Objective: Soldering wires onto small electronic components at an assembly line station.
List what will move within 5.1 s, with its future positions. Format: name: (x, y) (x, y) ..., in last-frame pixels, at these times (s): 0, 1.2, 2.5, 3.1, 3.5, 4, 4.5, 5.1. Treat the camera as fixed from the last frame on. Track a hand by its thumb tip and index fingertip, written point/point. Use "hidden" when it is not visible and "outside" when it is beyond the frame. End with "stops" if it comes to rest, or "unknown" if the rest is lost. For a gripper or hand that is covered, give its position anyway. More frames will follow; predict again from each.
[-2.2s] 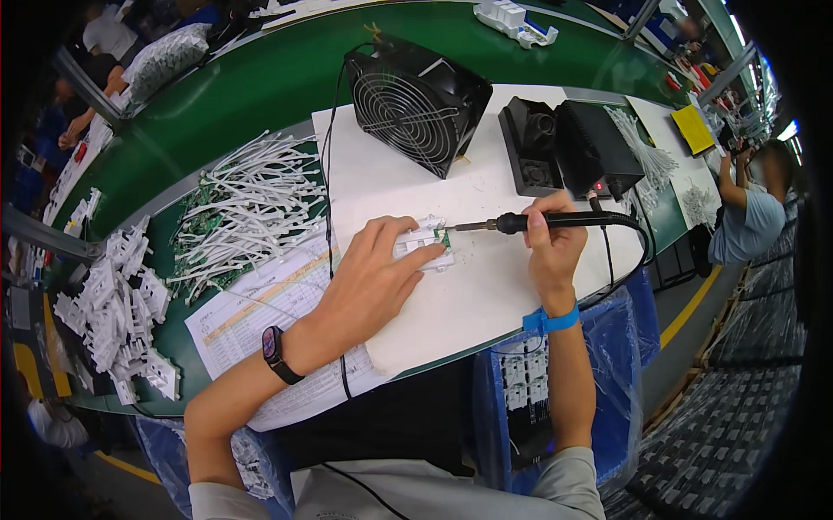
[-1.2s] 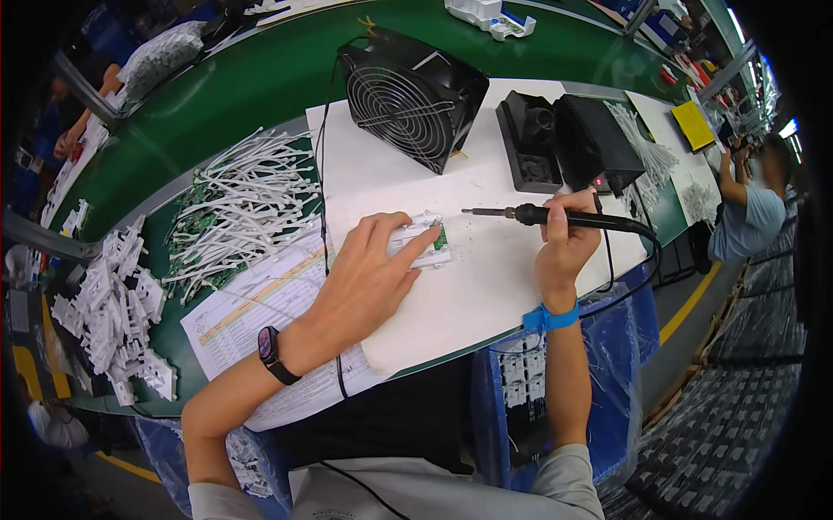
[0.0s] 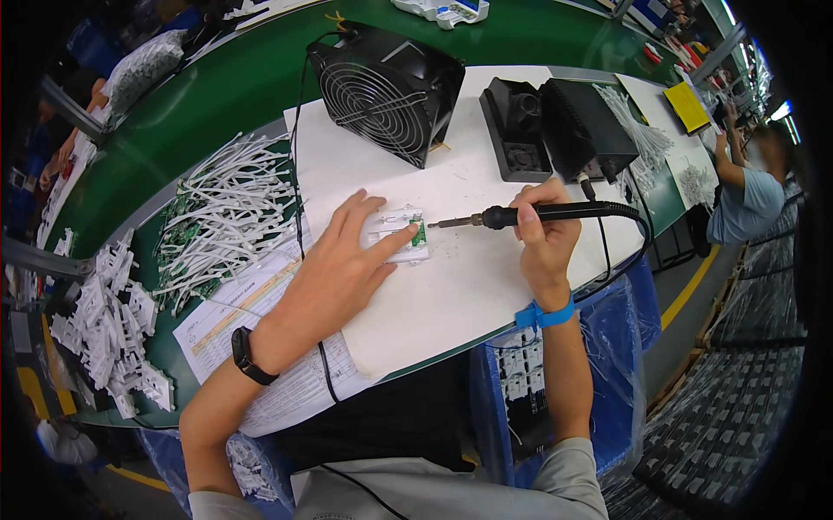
black soldering iron: (510, 216) (505, 220) (517, 213) (505, 209) (506, 210) (533, 212) (526, 217) (544, 220)
left hand: (388, 264)/(411, 228) (379, 264)/(408, 228) (430, 273)/(423, 241) stops
right hand: (515, 204)/(517, 206) (503, 209)/(506, 213) (522, 202)/(525, 209) (496, 204)/(502, 208) (499, 203)/(505, 208) (542, 199)/(538, 207) (530, 207)/(530, 215) (557, 202)/(552, 213)

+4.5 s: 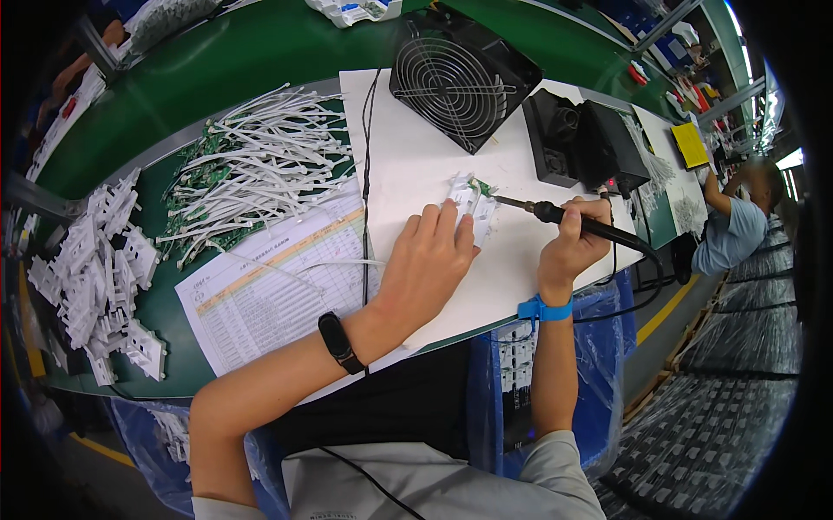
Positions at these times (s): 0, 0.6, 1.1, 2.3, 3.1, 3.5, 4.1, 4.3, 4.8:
black soldering iron: (557, 214) (572, 219) (596, 125) (594, 138) stops
white plastic housing with wired board: (470, 208) (473, 205) (469, 194) (133, 117) (37, 222) stops
white plastic housing: hidden hidden hidden hidden (140, 178) (134, 146) (254, 336) (275, 397) (202, 294)
small green circuit board with white wire: (357, 261) (357, 261) (357, 261) (357, 261) (468, 281) (544, 315) outside outside (151, 449)
left hand: (467, 252)/(465, 219) (468, 251)/(466, 217) (473, 249)/(467, 215) (193, 89)/(172, 87) (155, 191)/(141, 173) (143, 162)/(121, 139) (276, 391)/(242, 294) (321, 452)/(271, 332) (182, 279)/(207, 204)
right hand: (570, 205)/(566, 212) (592, 204)/(584, 213) (599, 116)/(597, 123) (594, 185)/(582, 199) (520, 260)/(520, 255) (567, 266)/(564, 254) (370, 348)/(341, 273) (294, 387)/(252, 320) (216, 323)/(226, 208)

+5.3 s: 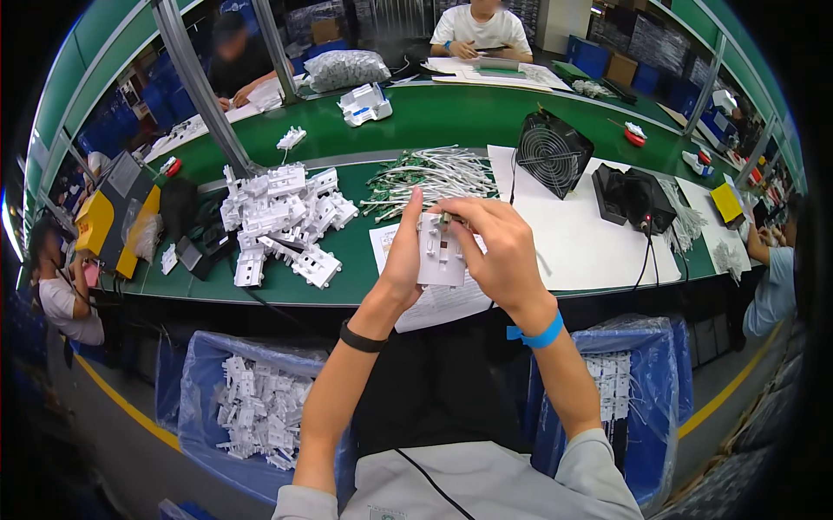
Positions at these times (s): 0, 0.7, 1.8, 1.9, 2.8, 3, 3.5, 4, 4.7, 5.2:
black soldering iron: (640, 195) (640, 195) (640, 195) (640, 195) (640, 195) (640, 195) (640, 195) (631, 185) stops
white plastic housing: (440, 250) (449, 282) (614, 279) (613, 272) (547, 247) (547, 245) (552, 240) (546, 238) (544, 232) (542, 242)
small green circuit board with white wire: (445, 220) (466, 262) (629, 308) (629, 305) (555, 238) (556, 236) (550, 233) (552, 237) (545, 234) (539, 234)
left hand: (409, 186)/(463, 207) (450, 222)/(450, 215) (410, 299)/(404, 283) (409, 302)/(403, 286) (436, 409)/(434, 394) (510, 379)/(513, 367) (557, 270)/(559, 228) (542, 261)/(554, 231) (557, 251)/(554, 228) (547, 228)/(544, 226)
right hand: (454, 225)/(449, 210) (464, 262)/(458, 250) (627, 287)/(636, 271) (627, 280)/(636, 265) (554, 233)/(555, 226) (558, 234)/(564, 223) (609, 193)/(615, 197) (620, 179)/(624, 184) stops

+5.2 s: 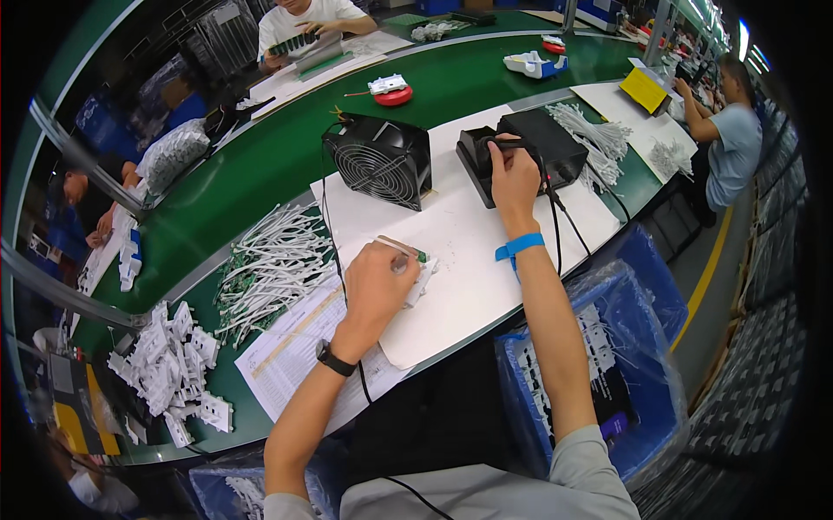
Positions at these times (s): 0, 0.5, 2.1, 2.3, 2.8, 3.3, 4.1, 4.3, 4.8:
black soldering iron: (505, 143) (507, 144) (505, 145) (510, 148) (529, 151) (497, 222) (465, 248) stops
small green circuit board with white wire: (416, 255) (415, 255) (423, 254) (425, 253) (425, 252) (406, 272) stops
left hand: (412, 260)/(410, 256) (405, 276)/(420, 264) (439, 292)/(423, 257) (439, 291)/(424, 256) (439, 290)/(426, 257) (399, 312)/(405, 277) (397, 318)/(406, 283) (397, 317)/(405, 284) (399, 316)/(403, 273)
right hand: (493, 145)/(497, 145) (493, 145)/(497, 141) (495, 140)/(498, 144) (502, 141)/(504, 145) (520, 139)/(522, 147) (505, 214)/(506, 217) (469, 238)/(477, 242) (468, 238)/(475, 243) unknown

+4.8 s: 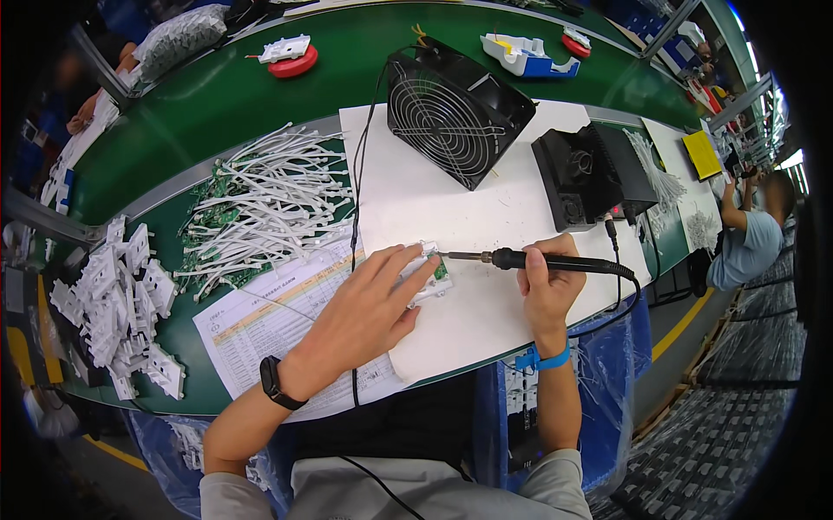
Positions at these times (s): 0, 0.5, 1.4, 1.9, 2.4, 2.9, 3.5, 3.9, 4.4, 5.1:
black soldering iron: (520, 259) (522, 258) (525, 266) (524, 267) (524, 269) (564, 239) (528, 244) (523, 276) (513, 270) (505, 270)
white plastic housing: (424, 272) (425, 270) (416, 263) (416, 262) (417, 262) (444, 261) stops
small green circuit board with white wire: (440, 268) (441, 266) (432, 259) (432, 258) (432, 259) (453, 242) (455, 243) (452, 238) stops
left hand: (412, 310)/(435, 263) (413, 309)/(436, 263) (399, 299)/(427, 258) (397, 298)/(428, 258) (399, 299)/(428, 257) (458, 295)/(445, 243) (447, 309)/(451, 266) (447, 301)/(446, 266) stops

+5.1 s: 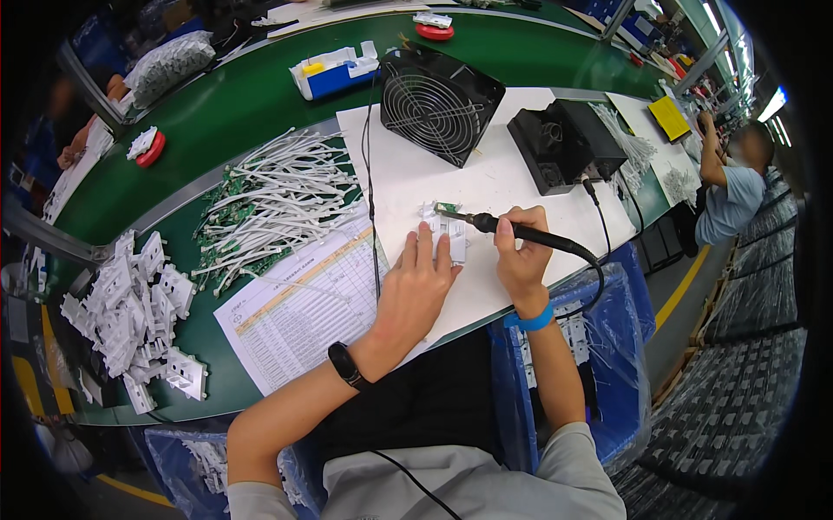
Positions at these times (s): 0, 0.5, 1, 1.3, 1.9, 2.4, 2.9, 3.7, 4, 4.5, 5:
black soldering iron: (501, 226) (522, 225) (522, 223) (526, 219) (553, 220) (578, 138) (563, 134) (570, 140) stops
white plastic housing: (444, 234) (445, 235) (448, 233) (449, 234) (453, 233) (458, 235) (461, 231) (312, 77) (319, 93) stops
left hand: (455, 269)/(442, 238) (453, 270)/(443, 238) (452, 270)/(444, 238) (452, 270)/(445, 237) (454, 270)/(445, 236) (457, 271)/(446, 238) (459, 271)/(449, 238) (286, 80)/(278, 82) (323, 92)/(300, 61) (181, 243)/(163, 218) (162, 267)/(154, 252)
right hand: (496, 218)/(505, 220) (526, 218)/(534, 220) (527, 212)/(535, 218) (530, 208)/(538, 212) (570, 210)/(570, 217) (577, 128)/(580, 131) (552, 134)/(562, 133) (554, 172)/(552, 190) (554, 175)/(553, 195) (332, 236)/(337, 228) (248, 211)/(233, 203)

